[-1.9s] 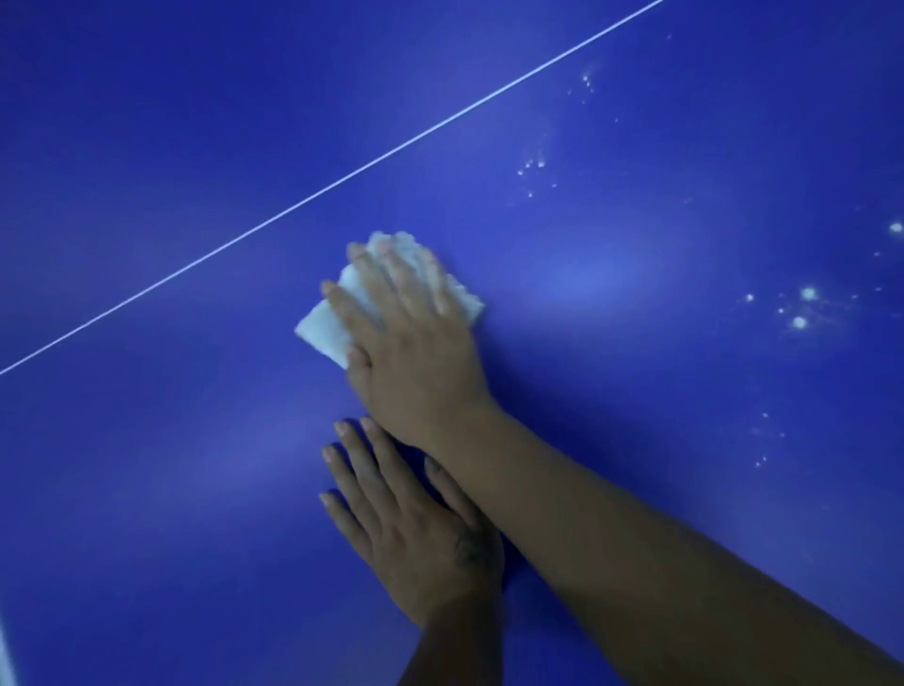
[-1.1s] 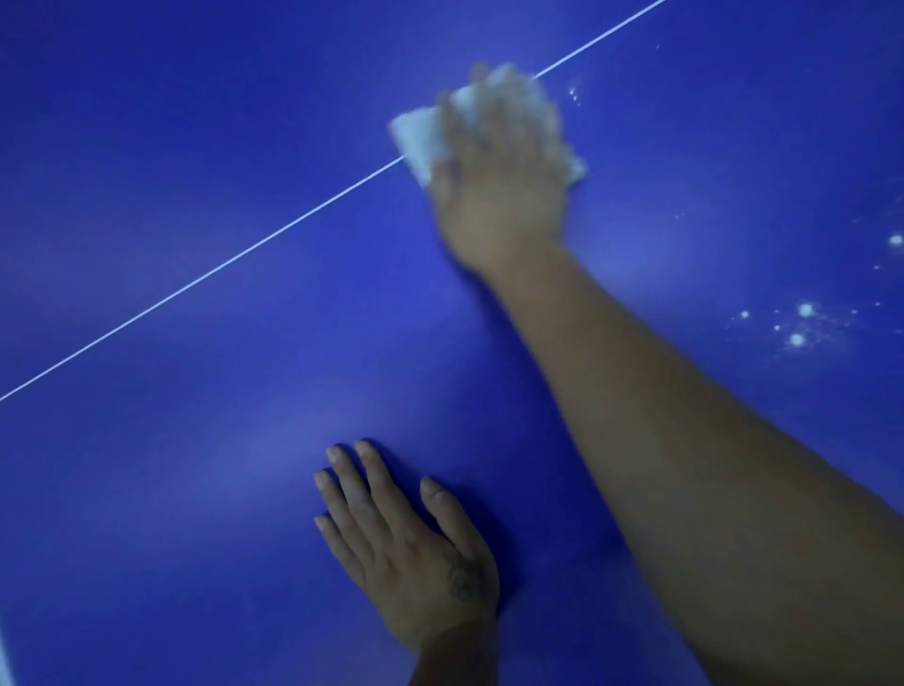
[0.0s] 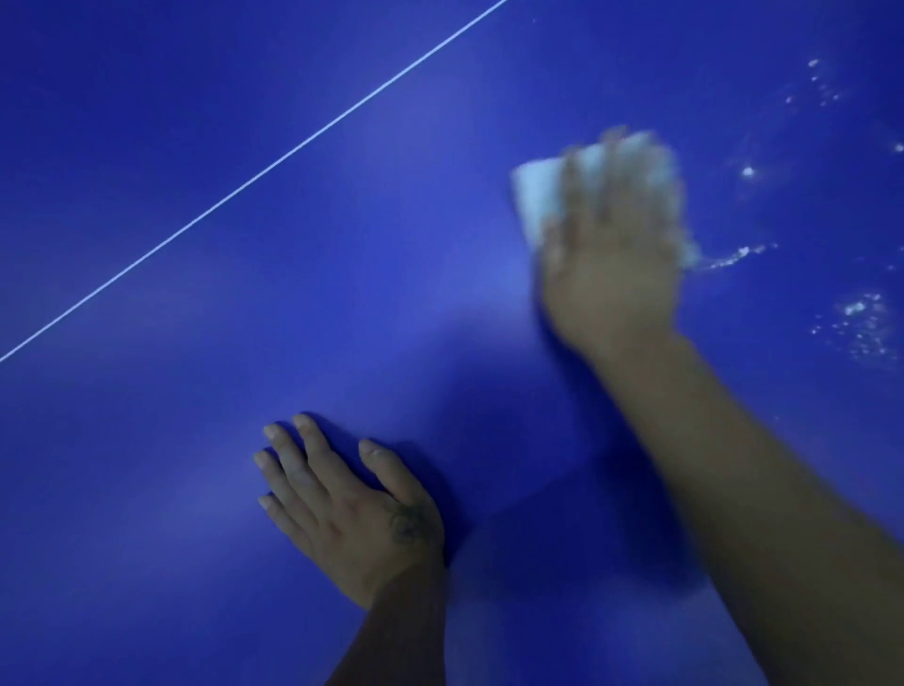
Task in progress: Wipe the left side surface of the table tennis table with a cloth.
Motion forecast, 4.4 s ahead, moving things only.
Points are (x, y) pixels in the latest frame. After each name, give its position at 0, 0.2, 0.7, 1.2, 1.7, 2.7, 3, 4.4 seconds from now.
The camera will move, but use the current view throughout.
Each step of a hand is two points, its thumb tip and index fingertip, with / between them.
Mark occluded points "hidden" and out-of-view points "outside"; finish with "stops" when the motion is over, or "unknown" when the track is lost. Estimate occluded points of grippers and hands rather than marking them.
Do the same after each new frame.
folded white cloth: (603, 205) (508, 316) (702, 299) (696, 430) (647, 551) outside (845, 625) (903, 593)
left hand: (360, 453)/(296, 431) (359, 452)/(293, 430) (357, 450)/(288, 427) (485, 581)/(442, 519) (496, 619)/(456, 555) (512, 613)/(464, 559) (499, 616)/(465, 556) (691, 523)/(625, 477)
right hand: (565, 210)/(590, 139) (480, 336)/(470, 272) (657, 301)/(689, 232) (642, 434)/(671, 358) (602, 561)/(618, 488) outside/(600, 680) (792, 631)/(817, 559) (863, 618)/(854, 531)

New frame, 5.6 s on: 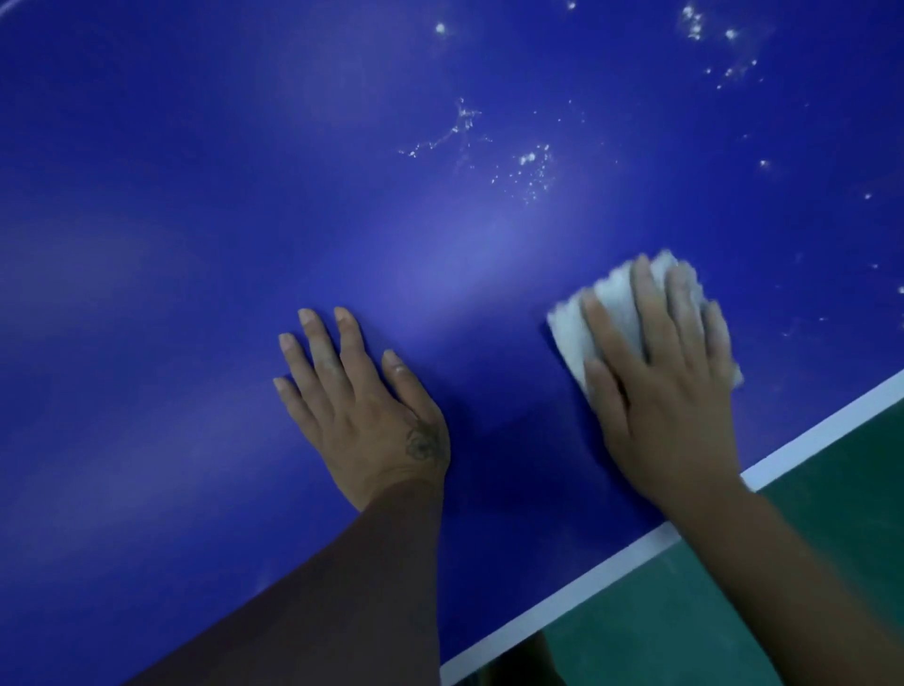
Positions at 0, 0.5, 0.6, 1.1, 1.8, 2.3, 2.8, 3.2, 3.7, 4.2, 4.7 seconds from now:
folded white cloth: (643, 332) (603, 248) (572, 324) (466, 221) (416, 31) outside outside outside outside outside outside
left hand: (374, 358)/(326, 320) (312, 337)/(273, 305) (285, 280)/(240, 245) (266, 225)/(223, 174) (257, 229)/(229, 181) (259, 234)/(233, 190) (292, 148)/(242, 114) (299, 74)/(226, 56) stops
right hand: (606, 354)/(604, 290) (556, 269)/(555, 207) (527, 348)/(516, 290) (424, 251)/(407, 192) (375, 62)/(357, 7) outside outside outside outside outside outside

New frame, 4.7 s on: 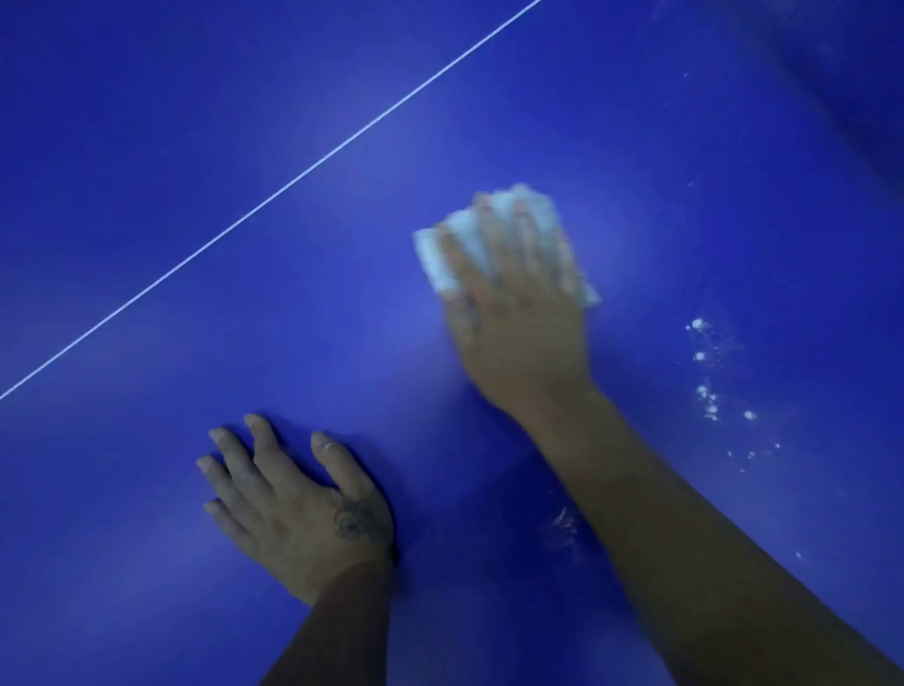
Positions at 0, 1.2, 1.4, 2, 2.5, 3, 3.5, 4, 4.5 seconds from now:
folded white cloth: (503, 255) (542, 390) (633, 414) (743, 661) outside outside outside outside outside
left hand: (310, 445)/(244, 431) (305, 445)/(239, 422) (313, 470)/(258, 433) (369, 634)/(329, 573) (382, 647)/(344, 578) (606, 636)/(557, 558) (594, 624)/(559, 552) stops
right hand: (462, 282)/(453, 228) (506, 402)/(511, 333) (580, 402)/(629, 339) (689, 637)/(751, 586) outside outside (883, 677)/outside outside/(747, 645) outside

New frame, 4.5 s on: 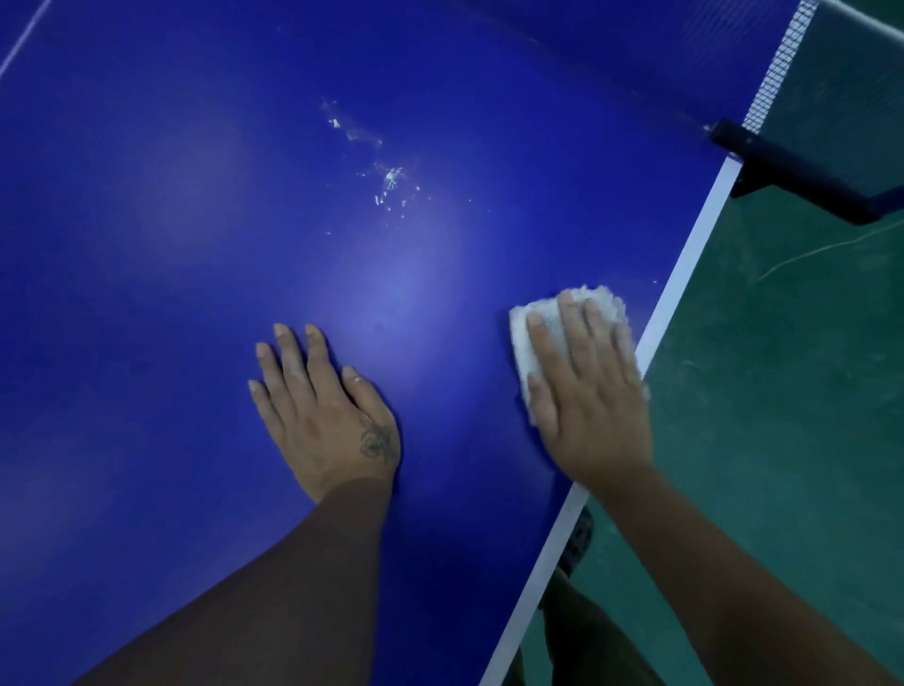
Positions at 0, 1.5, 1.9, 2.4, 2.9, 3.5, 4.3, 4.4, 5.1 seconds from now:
folded white cloth: (576, 355) (416, 340) (301, 267) (207, 110) outside (372, 58) (408, 9) (446, 38) (290, 124)
left hand: (336, 370)/(295, 333) (329, 383)/(289, 341) (322, 389)/(277, 351) (188, 241)/(133, 243) (203, 245)/(137, 239) stops
right hand: (546, 368)/(551, 310) (403, 382)/(361, 342) (282, 307)/(238, 275) (205, 136)/(155, 115) outside (351, 100)/(329, 52) (378, 36)/outside (415, 63)/(410, 17) (265, 159)/(234, 119)

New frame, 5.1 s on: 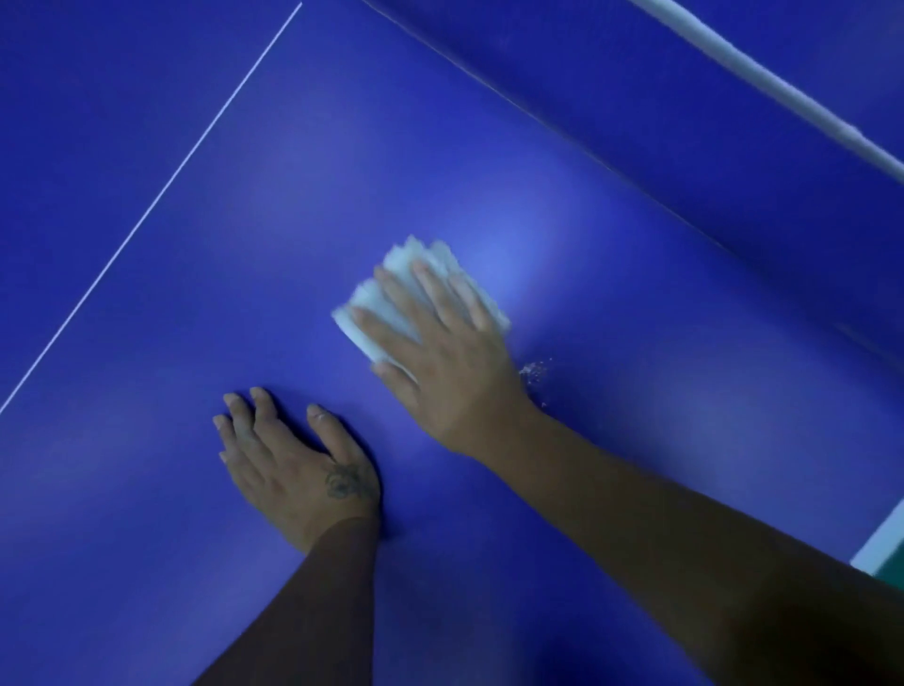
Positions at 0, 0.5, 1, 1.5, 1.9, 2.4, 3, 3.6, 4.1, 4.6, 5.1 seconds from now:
folded white cloth: (418, 310) (474, 335) (744, 487) (594, 477) (720, 597) (729, 402) (834, 544) (770, 655) (469, 531) outside outside
left hand: (306, 415)/(251, 400) (380, 481)/(322, 462) (404, 493)/(345, 474) (404, 491)/(346, 469) (446, 505)/(384, 477) (589, 519)/(527, 473) (583, 518)/(524, 474) (574, 547)/(532, 494) outside outside outside
right hand: (387, 350)/(362, 300) (434, 373)/(410, 327) (684, 516)/(680, 449) (552, 501)/(541, 444) (679, 620)/(668, 553) (676, 424)/(670, 356) (772, 564)/(788, 503) (713, 668)/(728, 590) (421, 562)/(412, 494) outside outside

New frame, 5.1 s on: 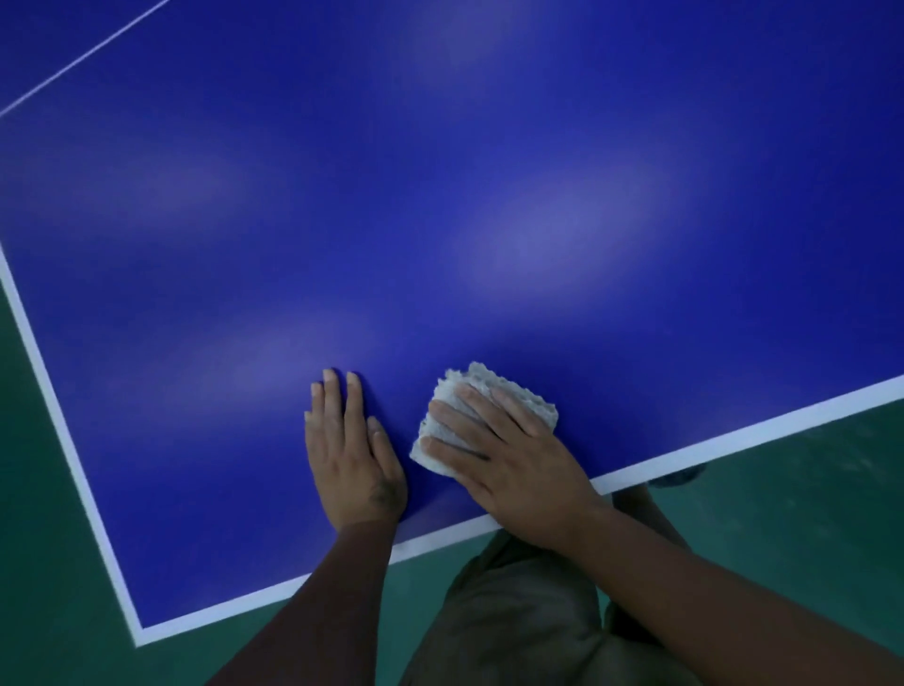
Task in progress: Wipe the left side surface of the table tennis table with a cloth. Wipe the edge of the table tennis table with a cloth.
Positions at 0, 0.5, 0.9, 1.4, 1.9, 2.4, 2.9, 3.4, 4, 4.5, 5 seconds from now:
folded white cloth: (480, 423) (704, 410) (865, 367) outside outside outside outside outside hidden hidden outside
left hand: (363, 418)/(340, 378) (386, 406)/(360, 370) (661, 323)/(654, 280) outside outside outside outside outside unknown
right hand: (467, 458)/(433, 419) (659, 433)/(651, 382) (814, 379)/(839, 324) outside outside outside outside outside unknown

